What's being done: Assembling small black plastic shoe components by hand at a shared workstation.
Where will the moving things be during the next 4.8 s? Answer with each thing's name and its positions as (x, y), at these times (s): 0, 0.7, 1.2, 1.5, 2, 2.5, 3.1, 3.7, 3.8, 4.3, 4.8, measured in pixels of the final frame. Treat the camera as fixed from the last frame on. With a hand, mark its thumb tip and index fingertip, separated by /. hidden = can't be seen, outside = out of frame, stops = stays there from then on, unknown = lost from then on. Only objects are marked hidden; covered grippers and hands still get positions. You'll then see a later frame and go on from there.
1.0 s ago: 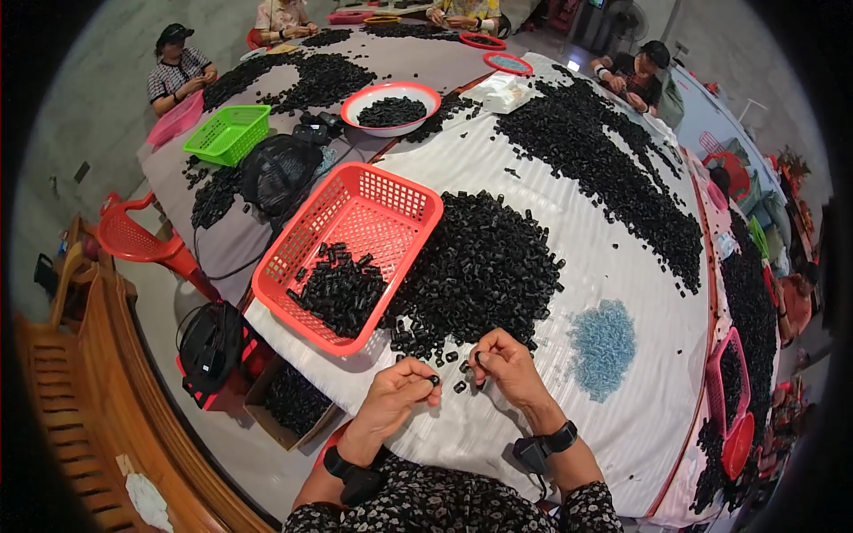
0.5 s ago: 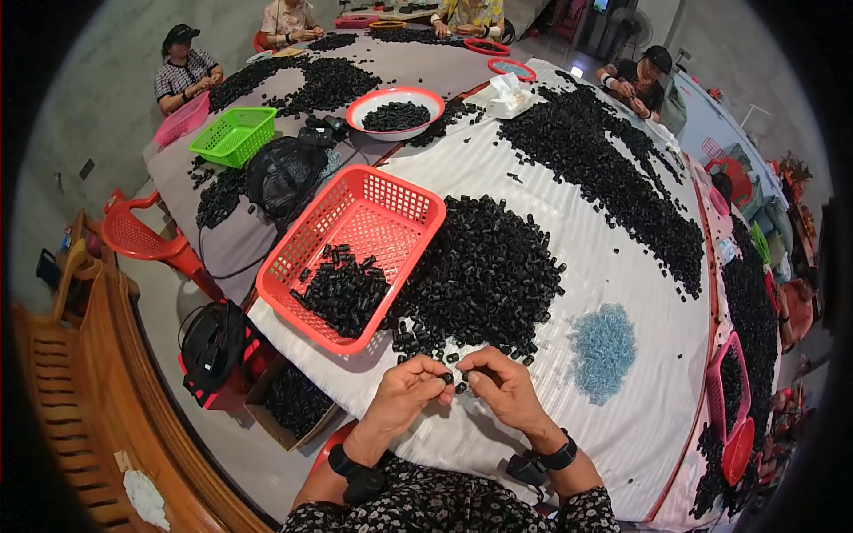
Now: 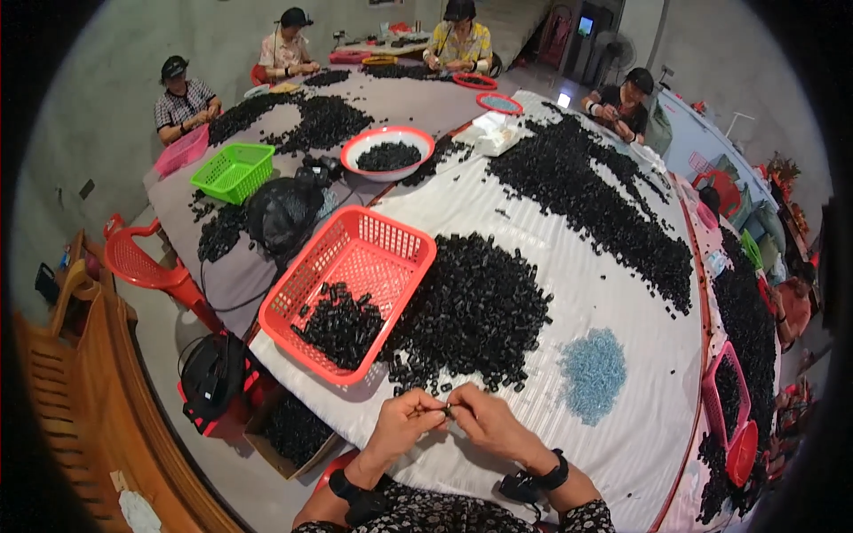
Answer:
small black plastic piece: (446, 410) hidden hidden hidden (425, 385) hidden hidden hidden hidden hidden hidden
tiny light blue plastic insert: hidden hidden hidden hidden hidden hidden hidden (504, 378) (497, 382) (470, 383) hidden
left hand: (441, 414)/(442, 409) (446, 412)/(440, 415) (443, 408)/(440, 411) (448, 414)/(451, 405) (419, 390)/(426, 381) (346, 335)/(341, 323) (421, 385)/(427, 381) (452, 386)/(458, 378) (452, 387)/(462, 377) (454, 393)/(455, 379) (454, 398)/(454, 390)
right hand: (456, 411)/(457, 405) (441, 427)/(447, 411) (440, 421)/(441, 407) (447, 424)/(449, 399) (471, 416)/(478, 397) (538, 380)/(536, 375) (538, 375)/(541, 372) (514, 382)/(512, 378) (507, 383)/(502, 377) (477, 383)/(477, 378) (469, 394)/(470, 386)

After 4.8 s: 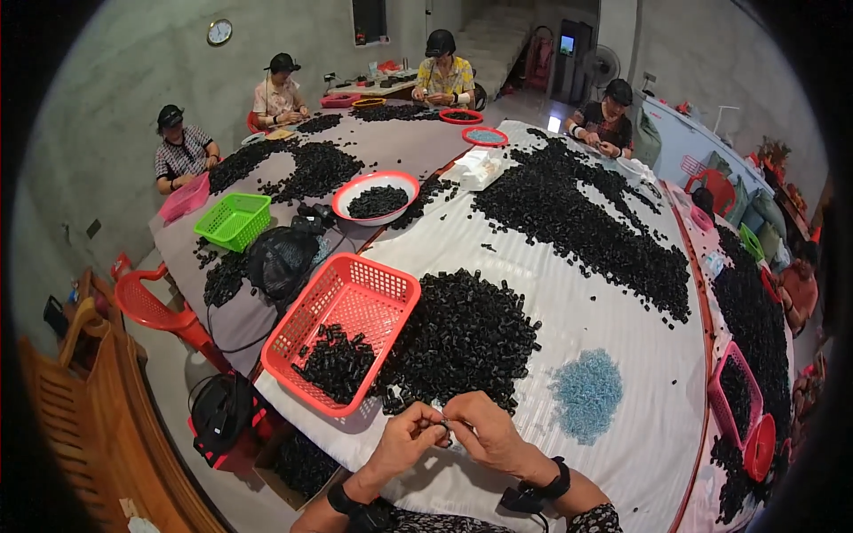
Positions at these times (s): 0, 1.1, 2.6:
small black plastic piece: (444, 425) (439, 440) (442, 451)
left hand: (442, 427)/(442, 420) (437, 445)/(441, 435) (435, 451)/(441, 448)
right hand: (453, 422)/(452, 415) (450, 442)/(443, 433) (539, 416)/(542, 414)

